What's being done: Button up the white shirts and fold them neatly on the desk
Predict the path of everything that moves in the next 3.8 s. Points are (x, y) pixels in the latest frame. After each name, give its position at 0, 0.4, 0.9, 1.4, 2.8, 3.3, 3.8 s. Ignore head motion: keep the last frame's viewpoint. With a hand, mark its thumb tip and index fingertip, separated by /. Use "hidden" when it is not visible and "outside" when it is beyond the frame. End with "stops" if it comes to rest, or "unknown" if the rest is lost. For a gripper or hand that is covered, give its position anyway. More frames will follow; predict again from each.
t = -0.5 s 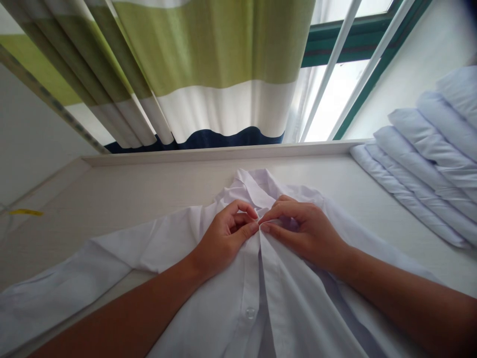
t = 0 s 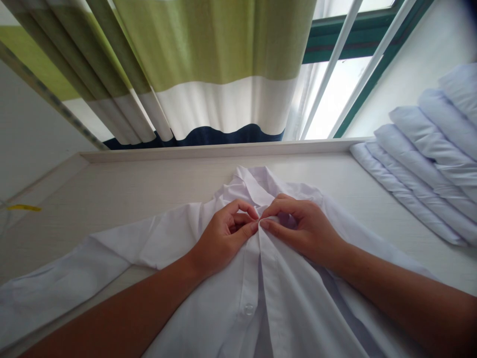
left hand: (265, 223)/(256, 221) (269, 236)/(257, 232) (269, 240)/(256, 231) (268, 236)/(254, 227) (265, 236)/(254, 234) (263, 234)/(252, 234) (264, 233)/(252, 231)

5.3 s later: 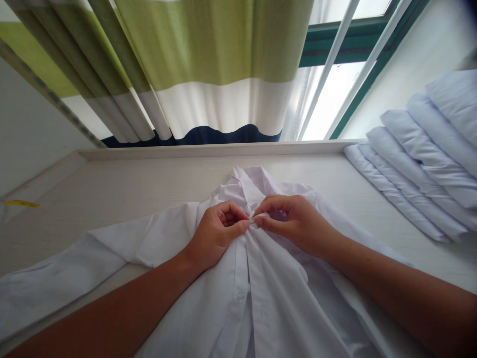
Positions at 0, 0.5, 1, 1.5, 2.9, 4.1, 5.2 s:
left hand: (255, 223)/(246, 223) (254, 222)/(242, 219) (257, 224)/(248, 222) (257, 224)/(255, 223) (256, 231)/(258, 227) (257, 227)/(251, 228) (256, 226)/(249, 227)

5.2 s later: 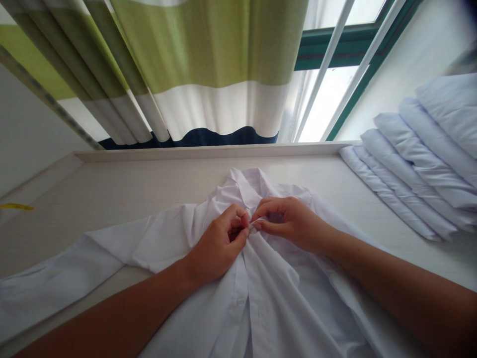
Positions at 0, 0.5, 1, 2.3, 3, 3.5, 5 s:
white long-sleeved button-up shirt: (256, 286) (257, 287) (257, 286) (257, 287) (257, 287) (257, 288) (257, 296)

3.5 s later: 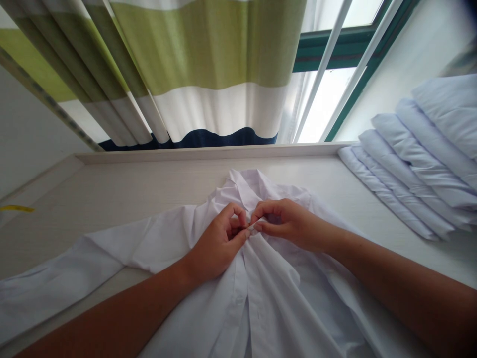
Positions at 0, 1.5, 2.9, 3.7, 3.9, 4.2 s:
white long-sleeved button-up shirt: (256, 287) (257, 296) (256, 296) (254, 324) (271, 332) (276, 336)
left hand: (256, 230)/(244, 227) (257, 232)/(243, 222) (258, 234)/(244, 221) (260, 235)/(247, 220) (242, 233)/(230, 235) (242, 320)/(212, 345)
right hand: (254, 227)/(252, 229) (254, 230)/(254, 227) (253, 229)/(252, 226) (281, 340)/(265, 333) (284, 338)/(273, 331) (276, 332)/(266, 327)

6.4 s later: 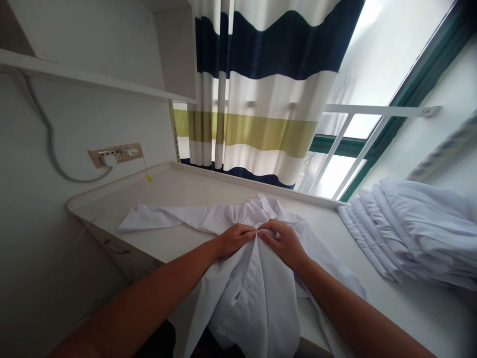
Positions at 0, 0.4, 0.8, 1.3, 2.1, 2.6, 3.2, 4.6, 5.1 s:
left hand: (258, 233)/(253, 245) (261, 237)/(259, 247) (260, 237)/(255, 249) (257, 234)/(248, 244) (256, 234)/(246, 241) (257, 235)/(250, 244) (259, 236)/(251, 245) (262, 244)/(251, 248) (260, 241)/(252, 246)
right hand: (259, 232)/(259, 233) (260, 232)/(260, 235) (259, 233)/(261, 237) (261, 233)/(259, 234) (261, 232)/(257, 234) (261, 233)/(259, 234) (262, 234)/(260, 237) (261, 243)/(260, 241) (254, 288)/(245, 280)

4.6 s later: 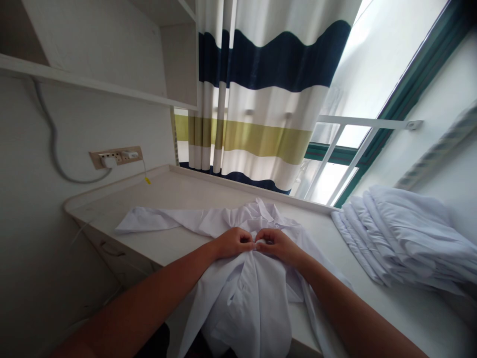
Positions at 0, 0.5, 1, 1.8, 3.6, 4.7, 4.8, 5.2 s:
white long-sleeved button-up shirt: (253, 268) (254, 262) (248, 271) (242, 261) (248, 261) stops
left hand: (257, 246)/(247, 251) (256, 244)/(248, 249) (247, 247)/(236, 258) (228, 284)/(227, 274) (245, 249)/(246, 251) (241, 248)/(242, 251) stops
right hand: (257, 246)/(256, 244) (248, 289)/(240, 281) (249, 288)/(245, 277) (252, 281)/(250, 283) unknown

